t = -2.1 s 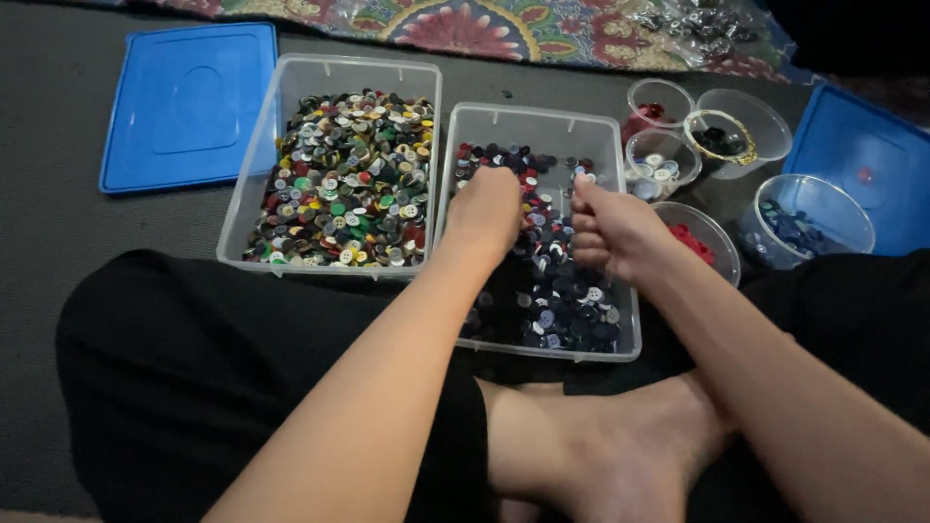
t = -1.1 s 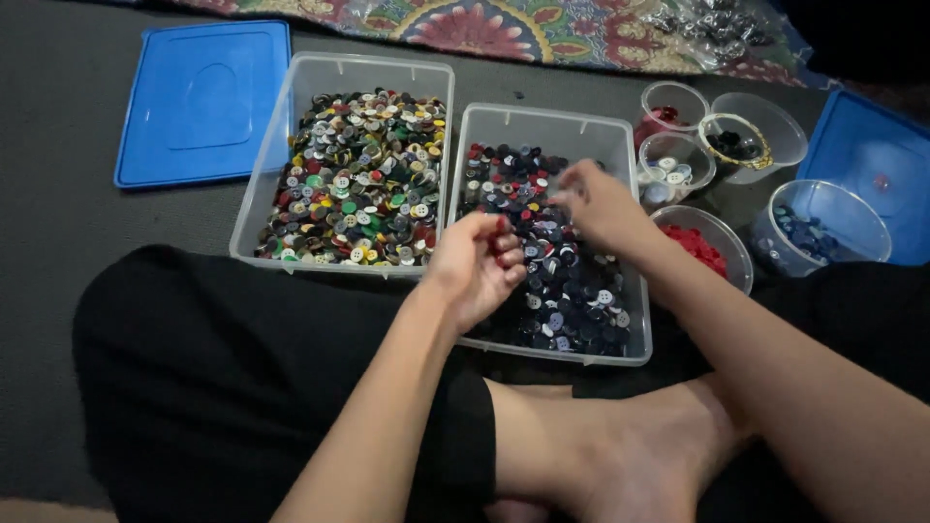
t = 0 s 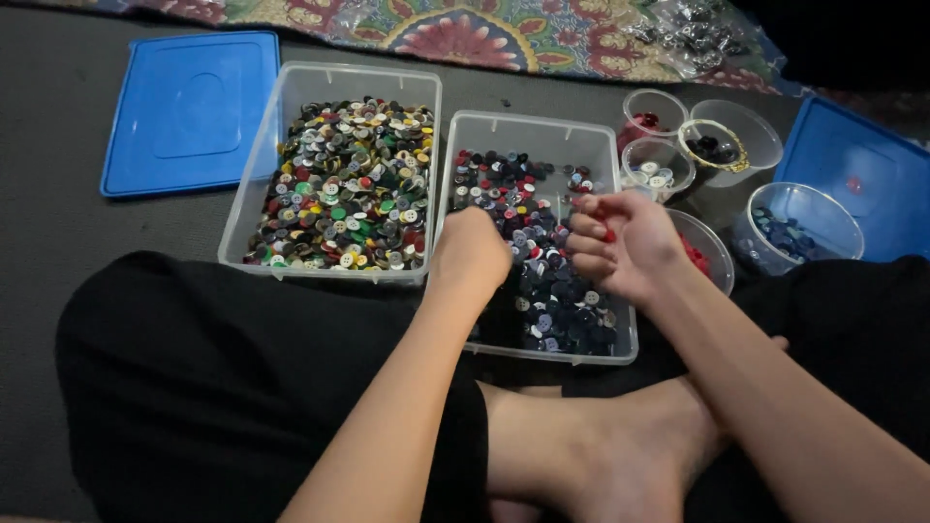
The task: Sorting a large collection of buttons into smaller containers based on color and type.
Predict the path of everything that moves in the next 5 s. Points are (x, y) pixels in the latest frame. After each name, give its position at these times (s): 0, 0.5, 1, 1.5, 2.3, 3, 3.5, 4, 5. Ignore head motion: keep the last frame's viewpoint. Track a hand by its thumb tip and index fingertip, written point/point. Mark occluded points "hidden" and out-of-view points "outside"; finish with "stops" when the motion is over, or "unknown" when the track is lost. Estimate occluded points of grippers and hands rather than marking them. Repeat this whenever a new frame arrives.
left hand: (498, 248)/(483, 249) (487, 245)/(491, 249) (499, 229)/(497, 231) (494, 223)/(498, 228) (478, 226)/(480, 239) (485, 203)/(478, 213) (525, 273)/(512, 276) (477, 264)/(479, 268) (478, 253)/(482, 255)
right hand: (597, 190)/(597, 206) (535, 255)/(537, 243) (550, 245)/(561, 245) (594, 198)/(600, 213) (553, 270)/(545, 267) (579, 204)/(581, 254) (613, 193)/(601, 216) (571, 233)/(570, 261) (559, 251)/(553, 260)

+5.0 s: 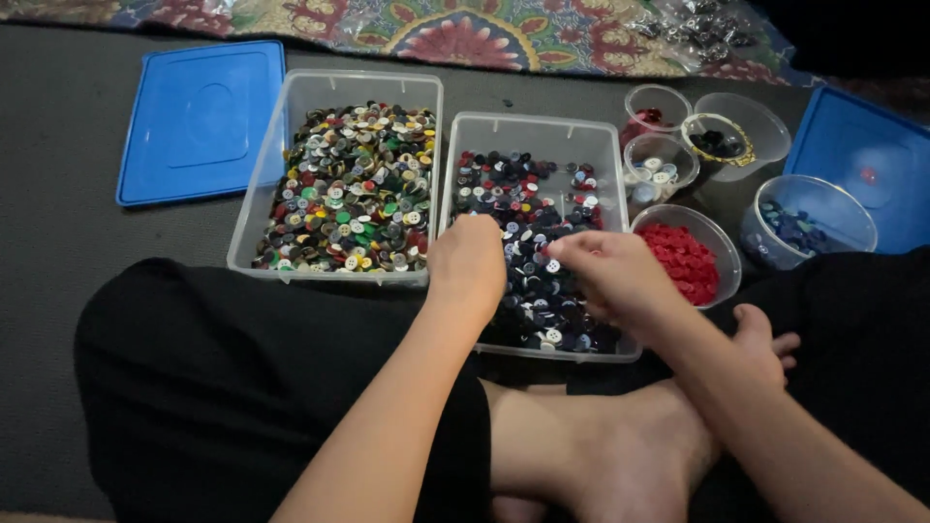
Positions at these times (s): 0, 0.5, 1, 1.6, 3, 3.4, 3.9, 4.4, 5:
left hand: (478, 253)/(483, 255) (487, 265)/(478, 268) (487, 271)/(477, 271) (478, 269)/(488, 270) (483, 274)/(489, 275) (491, 278)/(482, 280) (494, 254)/(481, 260) (555, 232)/(557, 239) (537, 253)/(533, 262)
right hand: (559, 249)/(554, 259) (597, 222)/(605, 240) (591, 213)/(576, 225) (515, 256)/(512, 248) (613, 200)/(594, 212) (617, 203)/(591, 213) (563, 251)/(564, 247) (570, 239)/(579, 224) (589, 233)/(591, 242)

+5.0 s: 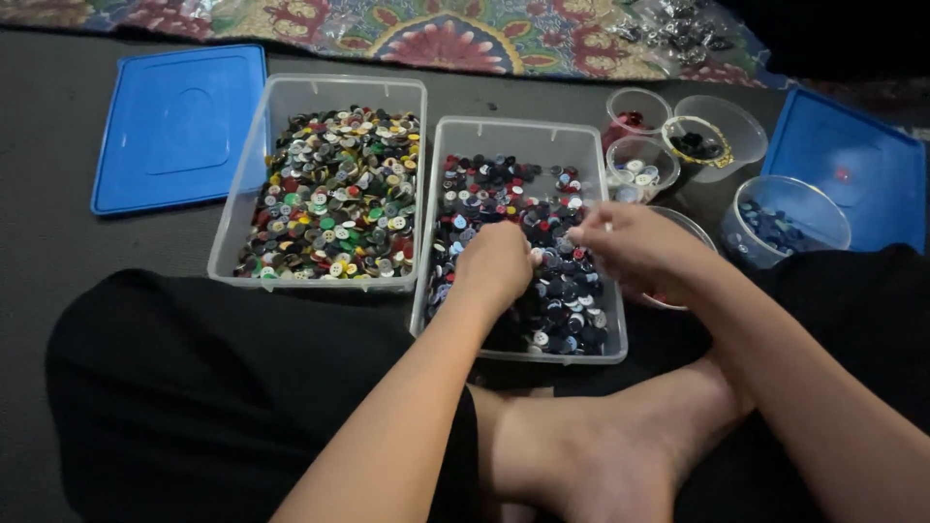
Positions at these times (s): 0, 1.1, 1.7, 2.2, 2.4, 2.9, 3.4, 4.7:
left hand: (528, 256)/(524, 265) (568, 265)/(561, 262) (573, 250)/(576, 247) (574, 237)/(567, 247) (572, 232)/(550, 250) (693, 207)/(651, 222) (670, 199)/(685, 212) (491, 208)/(467, 196)
right hand: (579, 236)/(581, 245) (664, 192)/(646, 202) (697, 189)/(680, 220) (705, 193)/(680, 219) (724, 181)/(683, 207) (699, 211)/(741, 178) (694, 212)/(748, 174) (597, 175)/(571, 176)

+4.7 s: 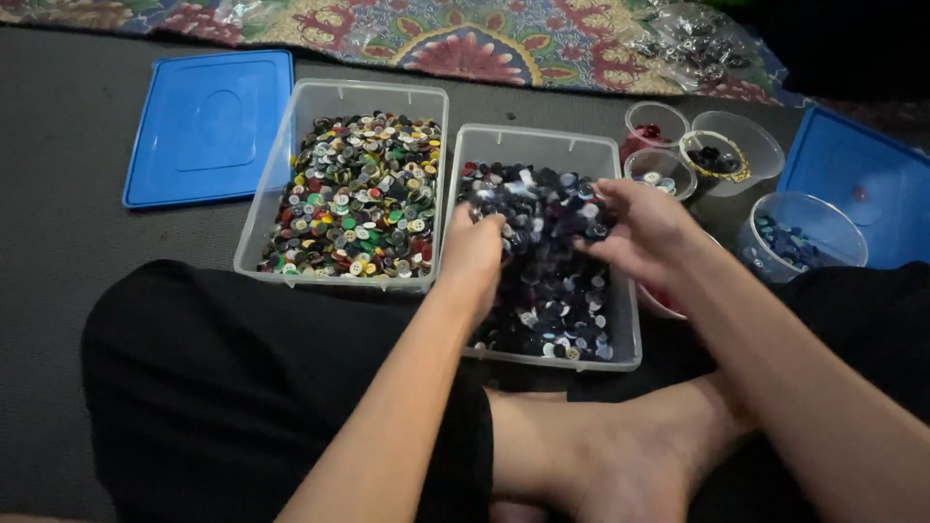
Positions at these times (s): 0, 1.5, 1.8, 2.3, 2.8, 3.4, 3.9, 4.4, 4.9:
left hand: (500, 212)/(476, 201) (484, 251)/(467, 209) (506, 313)/(479, 248) (519, 325)/(519, 311) (513, 310)/(522, 313) (500, 233)/(515, 241) (517, 207)/(509, 201) (478, 217)/(505, 230) (501, 237)/(504, 220)
right hand: (605, 183)/(579, 183) (600, 251)/(593, 210) (543, 312)/(557, 249) (550, 346)/(542, 334) (553, 325)/(557, 324) (506, 227)/(514, 207) (584, 196)/(583, 211) (534, 218)/(521, 200) (533, 209)/(544, 208)

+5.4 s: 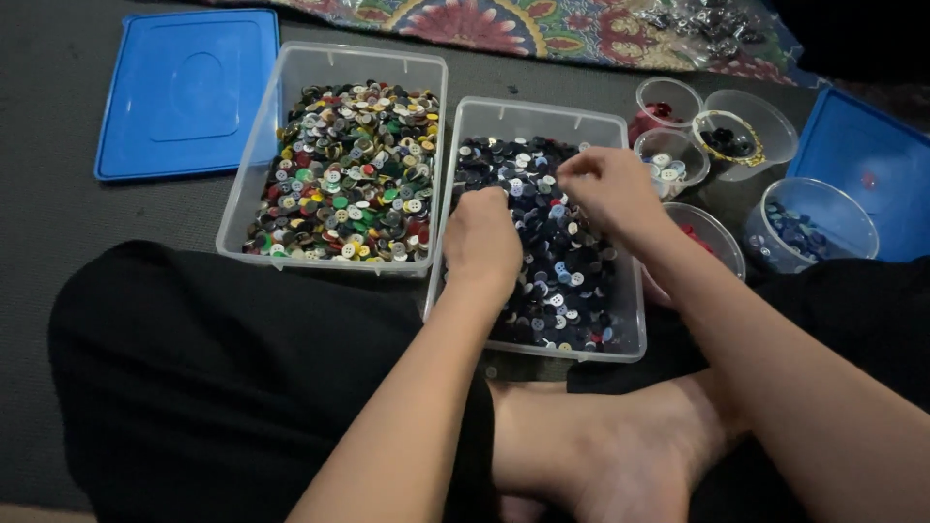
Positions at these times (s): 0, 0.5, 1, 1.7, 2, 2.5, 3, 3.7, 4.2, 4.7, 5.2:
handful of red buttons: hidden hidden (530, 240) (502, 245) hidden hidden hidden (483, 248) hidden hidden hidden
handful of red buttons: hidden hidden (562, 215) (607, 210) hidden hidden hidden hidden hidden (601, 249) hidden
left hand: (495, 218)/(502, 219) (506, 240)/(500, 247) (528, 241)/(521, 246) (489, 206)/(500, 224) (525, 228)/(520, 246) (479, 216)/(489, 216) (506, 223)/(511, 226) (474, 213)/(484, 217) (523, 286)/(516, 276) (513, 235)/(522, 246) (521, 242)/(525, 287)
right hand: (567, 187)/(561, 177) (568, 219)/(565, 209) (569, 218)/(569, 214) (600, 188)/(595, 186) (537, 229)/(542, 216) (553, 209)/(556, 209) (570, 204)/(579, 204) (554, 224)/(545, 216) (545, 210)/(549, 208) (610, 229)/(598, 232) (538, 248)/(542, 247)

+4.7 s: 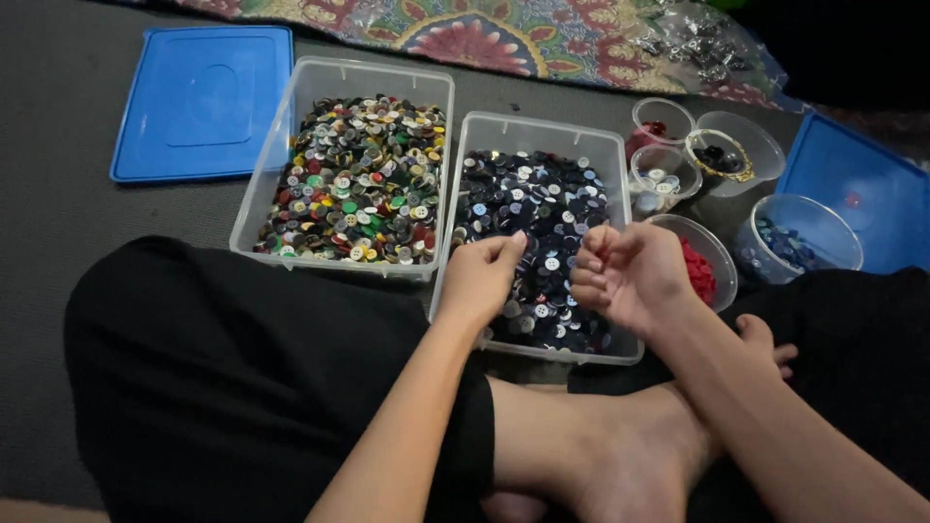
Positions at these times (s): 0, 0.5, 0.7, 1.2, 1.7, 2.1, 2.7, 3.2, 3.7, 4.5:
handful of red buttons: (603, 257) hidden hidden hidden (634, 246) hidden hidden hidden hidden hidden
left hand: (518, 243)/(526, 254) (526, 249)/(529, 293) (534, 247)/(533, 286) (519, 243)/(519, 248) (540, 302)/(543, 297) (548, 296)/(536, 307) (499, 234)/(491, 252) (517, 231)/(527, 252) (472, 278)/(468, 285) (481, 304)/(486, 303)
right hand: (612, 238)/(600, 241) (543, 255)/(546, 255) (542, 255)/(537, 250) (579, 230)/(576, 246) (600, 214)/(595, 237) (626, 202)/(611, 228) (555, 290)/(549, 299) (555, 306)/(550, 295) (547, 300)/(543, 297) (629, 224)/(629, 245)

